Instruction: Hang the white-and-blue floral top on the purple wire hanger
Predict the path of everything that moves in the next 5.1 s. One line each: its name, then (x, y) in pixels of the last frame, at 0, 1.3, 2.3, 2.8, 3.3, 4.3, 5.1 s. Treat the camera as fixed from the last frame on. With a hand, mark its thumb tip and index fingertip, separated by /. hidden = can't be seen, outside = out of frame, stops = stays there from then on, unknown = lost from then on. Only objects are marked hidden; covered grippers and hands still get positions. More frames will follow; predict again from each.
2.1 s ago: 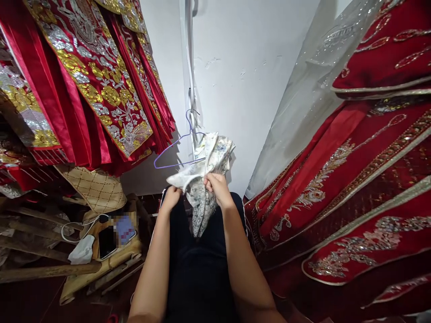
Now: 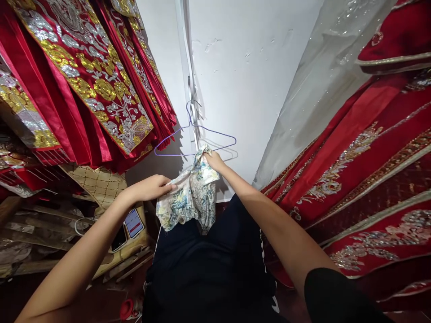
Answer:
white-and-blue floral top: (191, 196) (202, 179) (201, 176) (207, 171) (204, 171) (171, 206) (200, 169)
purple wire hanger: (195, 140) (196, 133) (194, 131) (192, 124) (192, 127) (180, 174) (198, 130)
left hand: (176, 188)/(163, 194) (167, 148)/(174, 140) (151, 139)/(161, 138) (161, 138)/(162, 138) (161, 141)/(165, 141) (194, 146)/(199, 147) (180, 179)/(176, 172)
right hand: (204, 153)/(204, 157) (238, 146)/(233, 135) (237, 145)/(231, 140) (238, 127)/(234, 134) (255, 126)/(238, 128) (223, 155)/(219, 157) (254, 142)/(252, 140)

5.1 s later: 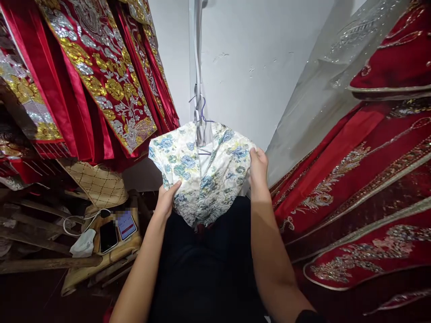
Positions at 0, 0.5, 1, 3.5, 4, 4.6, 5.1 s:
white-and-blue floral top: (201, 175) (190, 169) (193, 172) (208, 182) (204, 206) (205, 200) (198, 194)
left hand: (180, 183)/(176, 176) (189, 187)/(191, 183) (181, 187)/(169, 179) unknown
right hand: (253, 152)/(251, 150) (200, 176)/(198, 186) (207, 181)/(210, 189) (220, 177)/(219, 183) (212, 178)/(208, 188) (206, 177)/(204, 179) (214, 148)/(211, 153)

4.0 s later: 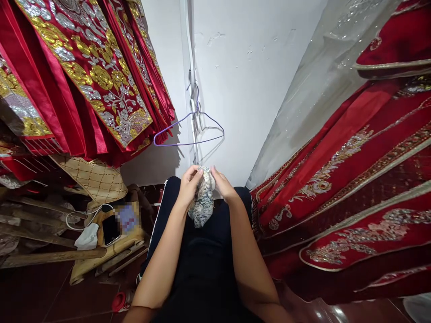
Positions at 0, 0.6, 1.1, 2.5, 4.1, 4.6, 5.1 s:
white-and-blue floral top: (203, 197) (203, 191) (197, 185) (186, 172) (202, 167) (210, 158) (212, 162)
purple wire hanger: (191, 129) (191, 129) (191, 129) (203, 125) (194, 121) (206, 108) (208, 111)
left hand: (202, 171)/(203, 174) (198, 175)/(194, 163) (180, 176)/(175, 181) (163, 136)/(165, 138) (162, 129)/(163, 132) (165, 123)/(168, 122) (173, 116)/(180, 125)
right hand: (209, 169)/(206, 180) (204, 168)/(201, 170) (211, 139)/(208, 144) (206, 150)/(208, 153) (255, 125)/(235, 129) (269, 108)/(255, 116) (275, 129)/(255, 128)

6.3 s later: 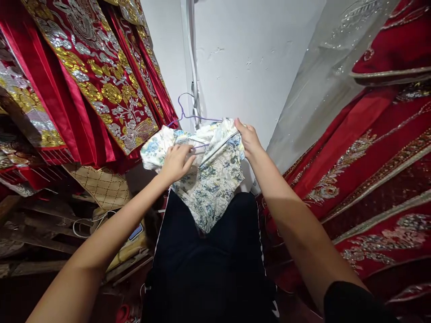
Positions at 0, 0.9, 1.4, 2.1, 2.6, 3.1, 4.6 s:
purple wire hanger: (190, 128) (196, 138) (199, 142) stops
left hand: (193, 157)/(194, 150) (189, 158)/(195, 169) (195, 167)/(195, 174) (194, 181)/(193, 187) (203, 193)/(203, 190) (200, 196)/(200, 196) (163, 173)/(164, 178)
right hand: (235, 117)/(233, 126) (255, 127)/(244, 133) (253, 135)/(246, 137) (200, 181)/(201, 190) (199, 187)/(201, 196) (200, 149)/(199, 154) (209, 173)/(208, 180)

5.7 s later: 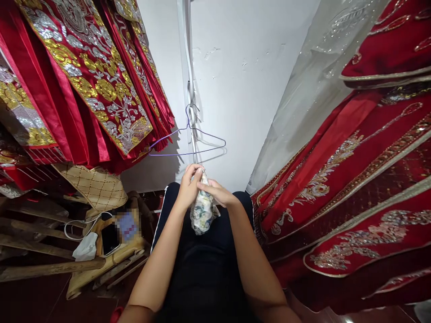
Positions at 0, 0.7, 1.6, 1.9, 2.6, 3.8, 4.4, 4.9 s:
white-and-blue floral top: (203, 205) (197, 193) (203, 193) (198, 192) (195, 184) (200, 188) stops
left hand: (200, 171)/(204, 172) (180, 185)/(176, 190) (187, 193)/(176, 198) (174, 184)/(167, 192) (159, 166)/(158, 168) (162, 174)/(159, 176) (161, 164)/(161, 166) (168, 144)/(173, 142)

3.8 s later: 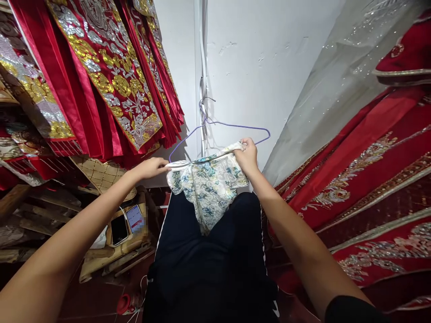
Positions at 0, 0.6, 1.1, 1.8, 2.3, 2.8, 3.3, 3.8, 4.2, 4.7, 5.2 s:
white-and-blue floral top: (209, 186) (205, 185) (206, 186) (211, 175) (212, 168) (209, 174) (217, 163) (216, 166) (201, 194) (194, 188) (213, 168)
purple wire hanger: (214, 139) (214, 139) (214, 138) (207, 134) (202, 128) (202, 129) (206, 118) (209, 115) (196, 139) (201, 155) (207, 124)
left hand: (172, 170)/(168, 172) (170, 161)/(170, 162) (178, 140)/(183, 139) (173, 137)/(176, 135) (168, 134)/(173, 134) (165, 145)/(165, 148) (174, 137)/(174, 129) (182, 131)/(187, 138) (190, 142)/(194, 148) (178, 150)/(176, 155) (198, 163)/(202, 152)
right hand: (235, 151)/(239, 143) (234, 153)/(238, 146) (229, 156)/(228, 151) (256, 146)/(262, 152) (245, 137)/(248, 147) unknown

